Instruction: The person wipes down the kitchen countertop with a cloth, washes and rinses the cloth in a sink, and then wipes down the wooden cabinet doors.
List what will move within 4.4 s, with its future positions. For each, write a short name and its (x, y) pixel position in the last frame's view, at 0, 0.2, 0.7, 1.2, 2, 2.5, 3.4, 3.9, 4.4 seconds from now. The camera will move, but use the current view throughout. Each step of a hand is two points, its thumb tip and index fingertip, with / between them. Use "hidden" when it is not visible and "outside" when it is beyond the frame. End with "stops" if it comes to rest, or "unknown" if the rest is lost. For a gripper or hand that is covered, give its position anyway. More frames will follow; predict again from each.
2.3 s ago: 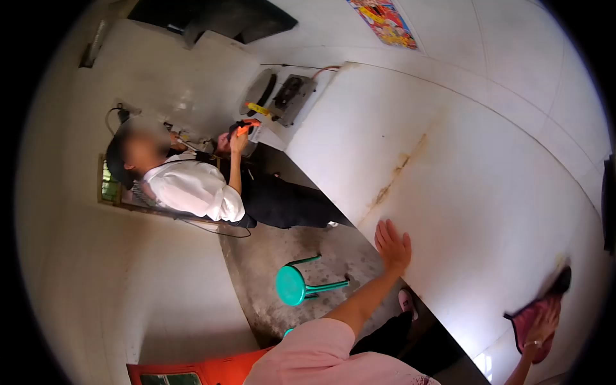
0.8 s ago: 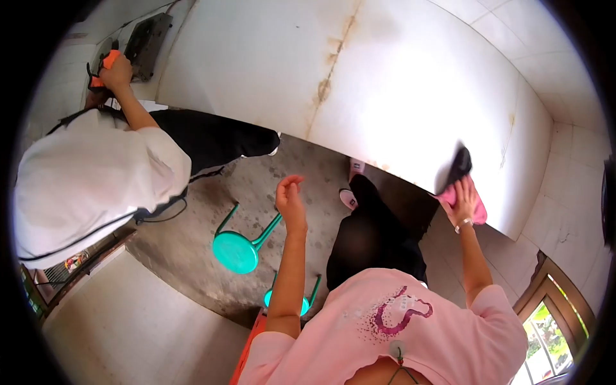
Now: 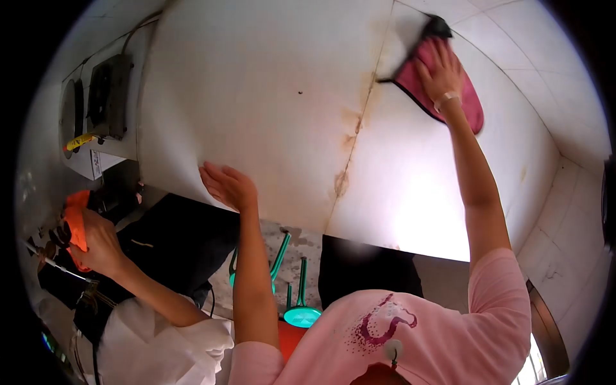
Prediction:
pink and black cleaning cloth: (435, 79) (347, 72) (438, 115) (376, 2) outside hidden (165, 131) (271, 7) (335, 199)
left hand: (225, 165)/(206, 162) (224, 165)/(206, 162) (204, 154)/(185, 147) (202, 152)/(184, 144) (199, 154)/(181, 146) (198, 151)/(181, 147) (200, 155)/(181, 150) (204, 157)/(181, 151) (244, 174)/(229, 168)
right hand: (417, 59)/(430, 37) (318, 73)/(309, 50) (429, 110)/(430, 85) outside outside unknown

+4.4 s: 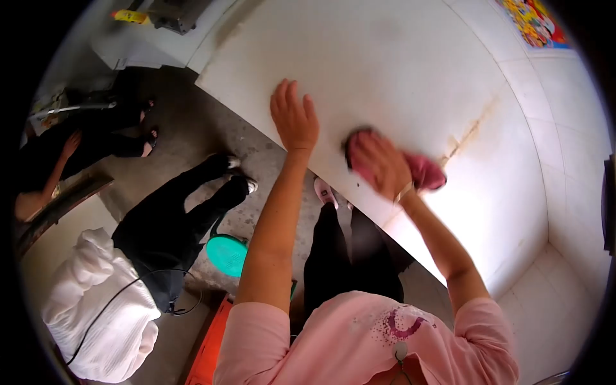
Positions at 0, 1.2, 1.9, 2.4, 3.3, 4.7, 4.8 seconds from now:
pink and black cleaning cloth: (393, 164) (401, 251) (270, 112) (479, 155) outside (287, 189) (305, 189)
left hand: (308, 93)/(295, 80) (233, 202)/(228, 191) (207, 74)/(196, 70) (225, 61)/(227, 66) (226, 65)/(228, 67) (176, 184)/(189, 179) (180, 194)/(195, 190)
right hand: (363, 168)/(356, 146) (398, 248)/(420, 234) (239, 105)/(235, 83) (491, 137)/(501, 147) outside (289, 157)/(290, 145) (333, 165)/(335, 145)

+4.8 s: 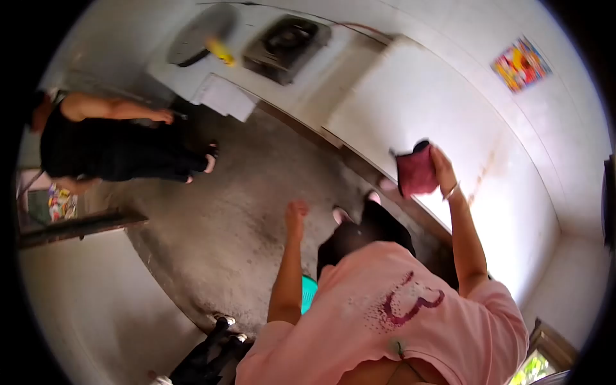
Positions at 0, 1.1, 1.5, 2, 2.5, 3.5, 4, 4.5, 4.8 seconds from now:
pink and black cleaning cloth: (415, 170) (438, 175) (489, 258) (470, 218) (506, 284) (517, 232) (519, 256) (538, 254) (531, 198)
left hand: (293, 199)/(303, 199) (329, 214)/(330, 215) (332, 203)/(332, 206) (431, 178)/(428, 173) (456, 178)/(445, 163) (442, 176)/(436, 162) (492, 213)/(491, 201) (516, 218)/(518, 209) (518, 218)/(518, 208)
right hand: (433, 149)/(427, 144) (421, 200)/(425, 177) (501, 256)/(507, 250) (461, 230)/(468, 214) (509, 279)/(514, 279) (507, 246)/(516, 234) (513, 265)/(519, 260) (532, 260)/(537, 253) (526, 213)/(527, 204)

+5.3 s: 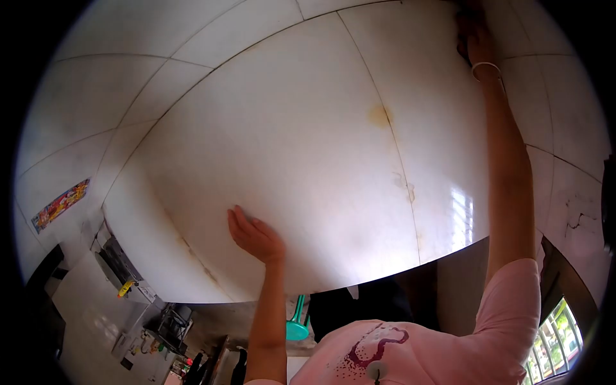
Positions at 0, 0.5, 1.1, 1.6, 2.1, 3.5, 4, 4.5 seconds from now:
pink and black cleaning cloth: (470, 33) (486, 64) (380, 195) (374, 20) (486, 59) (345, 33) (402, 213) (475, 290)
right hand: (470, 31)/(465, 18) (491, 75)/(489, 55) (383, 230)/(373, 213) (398, 30)/(379, 14) (484, 58)/(490, 60) (347, 36)/(328, 21) (395, 225)/(389, 230) (484, 279)/(481, 268)

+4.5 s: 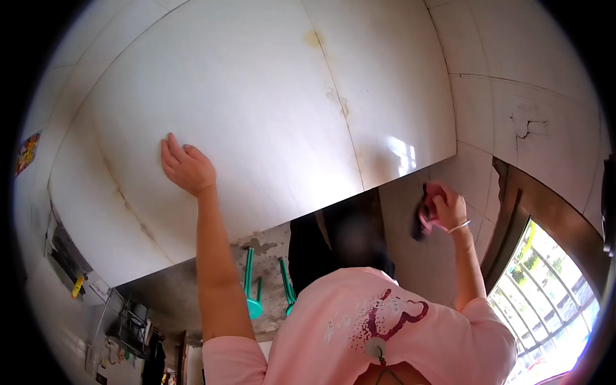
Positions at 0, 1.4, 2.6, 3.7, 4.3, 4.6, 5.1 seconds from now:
pink and black cleaning cloth: (430, 210) (306, 117) (429, 140) (108, 150) (32, 212) (74, 298) (127, 334)
left hand: (186, 146)/(172, 134) (174, 153)/(162, 145) (192, 186)/(175, 181) (140, 331)/(132, 330) (108, 317)/(102, 316) (109, 320)/(104, 320) (190, 345)/(181, 344)
right hand: (438, 196)/(432, 186) (314, 137)/(301, 107) (422, 145)/(433, 129) (111, 159)/(92, 133) (37, 216)/(30, 211) (79, 301)/(70, 299) (132, 332)/(126, 338)

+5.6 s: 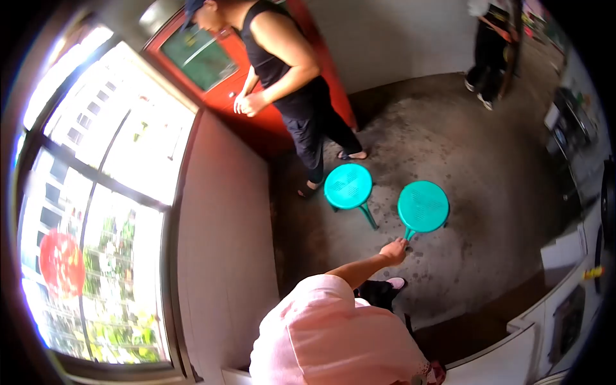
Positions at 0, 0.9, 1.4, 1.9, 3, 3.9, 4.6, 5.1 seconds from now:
pink and black cleaning cloth: (435, 372) (391, 380) (369, 382) (340, 381) stops
left hand: (404, 249)/(408, 242) (314, 265)/(316, 264) (303, 251)/(307, 250) (323, 244)/(327, 244) (316, 273)/(319, 273) (305, 266)/(317, 265) (310, 261)/(319, 262) (310, 262)/(315, 257)
right hand: (433, 364)/(441, 365) (436, 336)/(445, 337) (376, 375)/(378, 377) (342, 379)/outside (350, 380)/outside (342, 376)/outside (344, 376)/outside (348, 379)/outside

